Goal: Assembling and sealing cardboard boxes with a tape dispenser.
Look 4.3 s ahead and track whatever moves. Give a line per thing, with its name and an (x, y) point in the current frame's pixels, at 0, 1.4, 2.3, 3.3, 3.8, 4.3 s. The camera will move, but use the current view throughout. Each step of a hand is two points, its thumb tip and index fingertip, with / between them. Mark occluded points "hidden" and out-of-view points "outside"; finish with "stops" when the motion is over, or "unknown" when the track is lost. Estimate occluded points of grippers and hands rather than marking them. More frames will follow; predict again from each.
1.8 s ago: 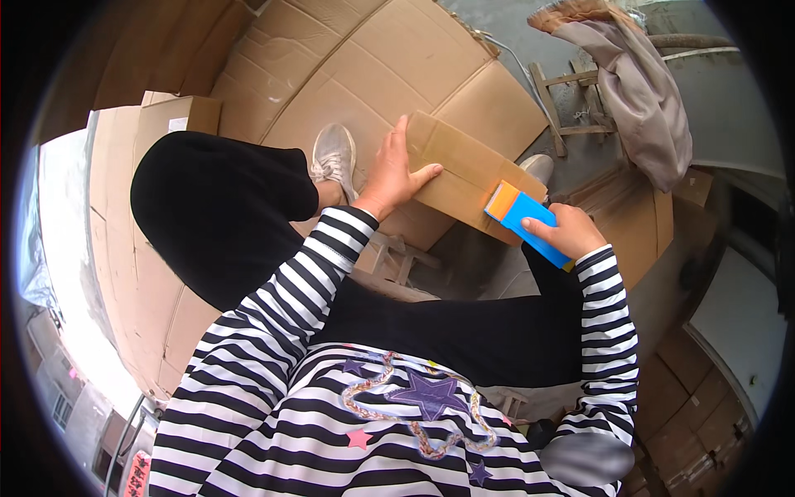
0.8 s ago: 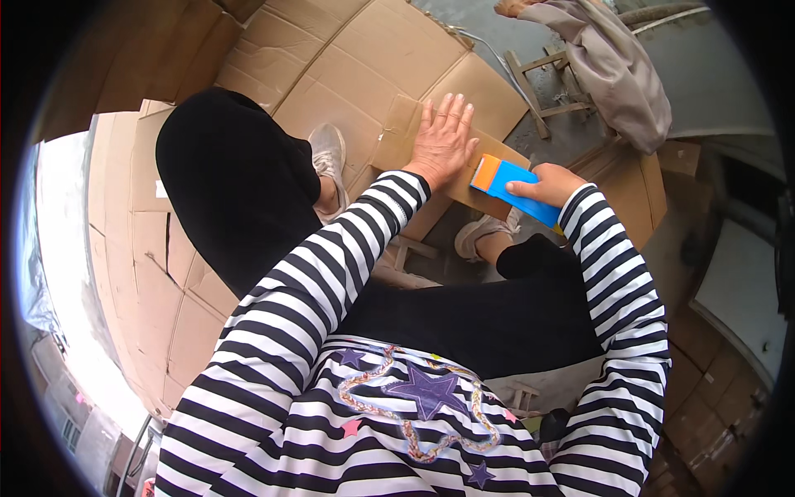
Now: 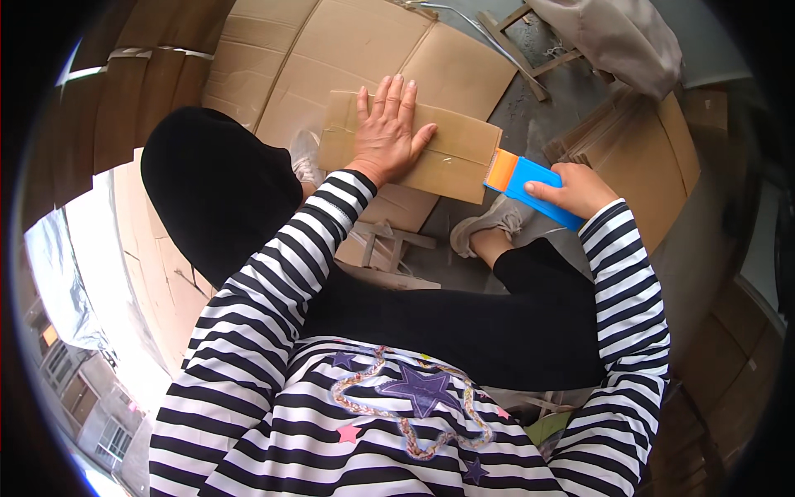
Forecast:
blue and orange tape dispenser: (530, 186) (511, 180) (648, 174) (650, 194) (650, 194) hidden
brown cardboard box: (416, 147) (401, 148) (403, 142) (422, 165) (447, 63) (141, 75)
left hand: (432, 127)/(413, 83) (490, 172)/(482, 116) (370, 97)/(332, 64) (345, 128)/(356, 135) (245, 15)/(307, 15) (93, 167)/(124, 124)
right hand: (531, 187)/(556, 189) (501, 181)/(523, 184) (632, 176)/(648, 179) (508, 136)/(497, 132) (625, 41)/(573, 11) unknown

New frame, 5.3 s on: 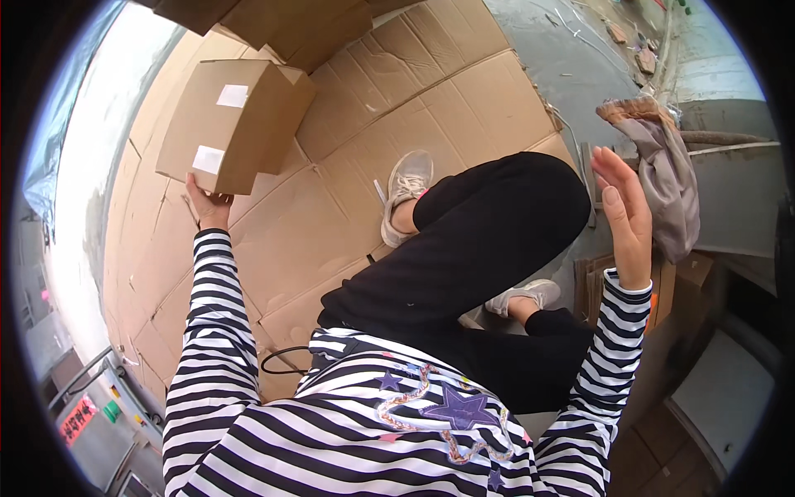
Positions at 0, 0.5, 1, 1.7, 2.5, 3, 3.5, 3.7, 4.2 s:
blue and orange tape dispenser: hidden (641, 307) (631, 303) (625, 345) (624, 340) (643, 333) (651, 314) (649, 322) (649, 322)
brown cardboard box: (647, 292) (647, 292) (646, 291) (643, 298) (654, 298) (624, 292) (622, 290) (615, 289) (625, 297)
left hand: (186, 181)/(202, 174) (318, 131)/(320, 97) (601, 287)/(598, 282) (600, 290)/(596, 284) (623, 297)/(613, 288) (577, 265)/(572, 256) (572, 261)/(571, 248) (571, 269)/(578, 248) (586, 274)/(583, 249)
right hand: (610, 187)/(605, 151) (647, 318)/(648, 317) (614, 308)/(620, 316) (619, 340)/(614, 347) (618, 336)/(612, 341) (634, 331)/(631, 342) (641, 320)/(635, 326) (604, 330)/(600, 331) (633, 339)/(628, 337)

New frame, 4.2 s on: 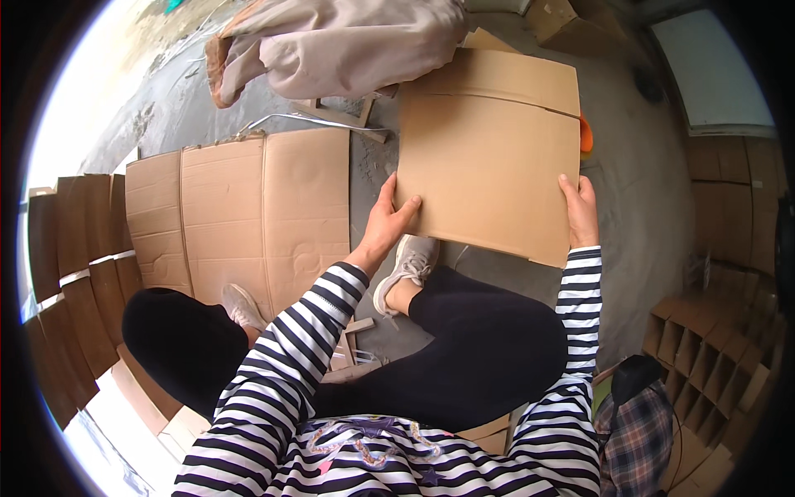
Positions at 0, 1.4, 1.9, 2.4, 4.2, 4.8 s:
brown cardboard box: (489, 155) (247, 294) (252, 292) (253, 294) (250, 236) (254, 237)
left hand: (415, 198)/(395, 175) (266, 291)/(263, 266) (260, 291)/(248, 268) (251, 286)/(245, 271) (239, 258)/(220, 221) (228, 283)/(228, 224)
right hand: (565, 174)/(561, 176) (239, 283)/(257, 234) (250, 275)/(276, 223) (244, 273)/(279, 230) (295, 217)/(317, 190) (311, 202)/(332, 164)

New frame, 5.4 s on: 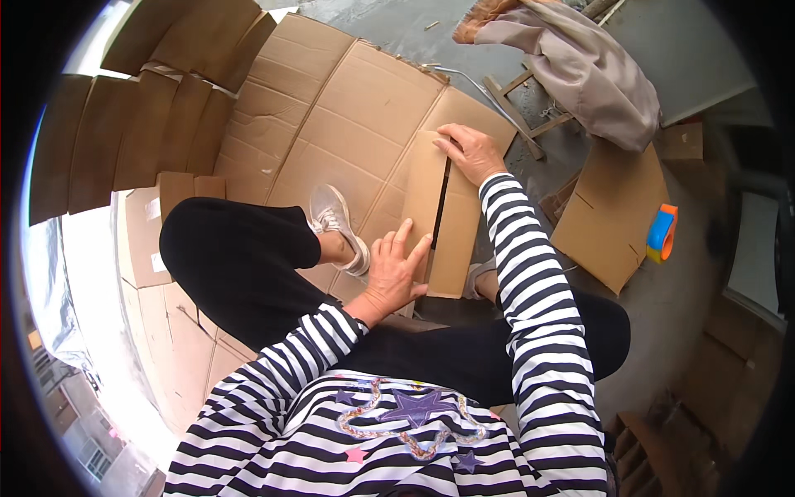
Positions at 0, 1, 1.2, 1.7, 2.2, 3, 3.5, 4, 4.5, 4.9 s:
blue and orange tape dispenser: (662, 232) (662, 232) (662, 232) (662, 232) (657, 228) (679, 245) (518, 161) (447, 167) (448, 172) (457, 173)
brown cardboard box: (441, 214) (461, 216) (455, 232) (443, 225) (435, 224) (425, 207) (441, 208) (417, 224) stops
left hand: (425, 288)/(430, 237) (445, 294)/(463, 257) (429, 306)/(452, 268) (464, 272)/(463, 215) (455, 267)/(457, 221) (450, 239)/(444, 197) (466, 239)/(454, 195) (467, 244)/(455, 202) (395, 142)/(415, 154) (427, 150)/(435, 160)
right hand: (441, 141)/(445, 132) (482, 145)/(486, 150) (480, 160)/(482, 163) (534, 175)/(545, 185) (652, 225)/(661, 240) (702, 271)/(678, 255) (532, 168)/(523, 176) (451, 162)/(462, 172) (450, 168)/(462, 179) (458, 169)/(470, 175)

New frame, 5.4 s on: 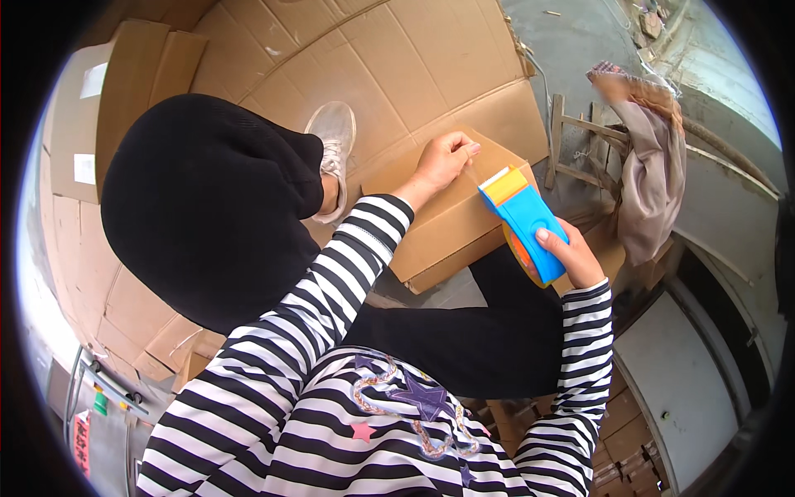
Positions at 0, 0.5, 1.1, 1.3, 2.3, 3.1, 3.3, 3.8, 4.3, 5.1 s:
blue and orange tape dispenser: (525, 226) (522, 226) (522, 227) (526, 233) (551, 248) (540, 240) (540, 239) (547, 266) (540, 275) (525, 266)
brown cardboard box: (445, 214) (444, 215) (444, 215) (444, 215) (447, 215) (444, 216) (447, 215) (457, 210) (468, 217) (452, 207)
left hand: (477, 148)/(473, 155) (471, 154)/(460, 155) (477, 217)/(481, 163) (467, 224)/(458, 173) (430, 270)/(450, 269) (435, 260)/(447, 262) (431, 265)/(445, 262) (436, 266)/(449, 261) (439, 265)/(452, 261) (425, 261)/(441, 257)
right hand: (539, 230)/(531, 232) (534, 228)/(526, 230) (535, 223)/(524, 226) (534, 220)/(521, 223) (518, 218)/(505, 211) (510, 212)/(504, 217) (510, 205)/(498, 219) (531, 251)/(516, 254) (522, 258)/(513, 256) (503, 263)/(492, 253)

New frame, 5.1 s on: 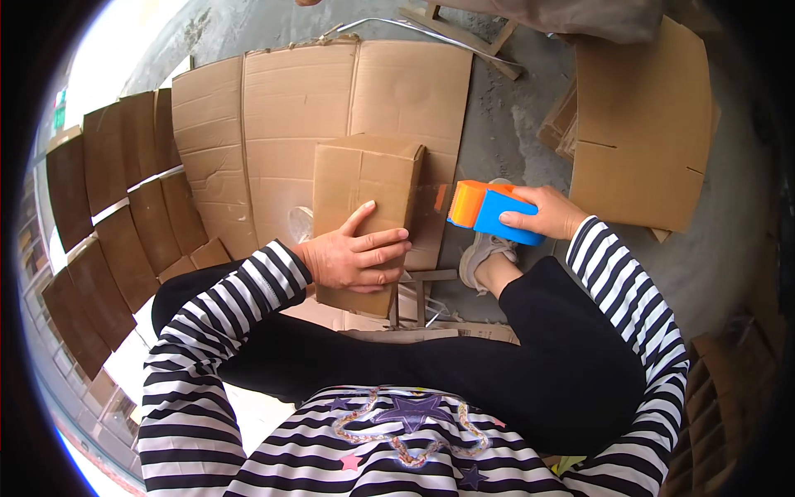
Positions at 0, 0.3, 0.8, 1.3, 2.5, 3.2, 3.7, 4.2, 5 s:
blue and orange tape dispenser: (492, 211) (481, 204) (472, 149) (463, 125) (385, 324) (373, 312) (363, 288) (412, 245) (412, 241)
brown cardboard box: (363, 224) (364, 219) (363, 228) (370, 223) (368, 180) stops
left hand: (381, 285)/(396, 271) (382, 284)/(396, 271) (385, 281)/(408, 251) (368, 188)/(335, 163) (263, 311)/(300, 306) (256, 261)/(300, 279) (269, 212)/(284, 217) (340, 191)/(351, 196) (354, 211)/(364, 184)
right hand: (504, 217)/(509, 208) (481, 203)/(495, 198) (462, 154)/(488, 148) (438, 133)/(461, 145) (390, 369)/(412, 323) (374, 360)/(407, 321) (349, 301)/(393, 293) (397, 253)/(445, 247) (398, 247)/(447, 244)

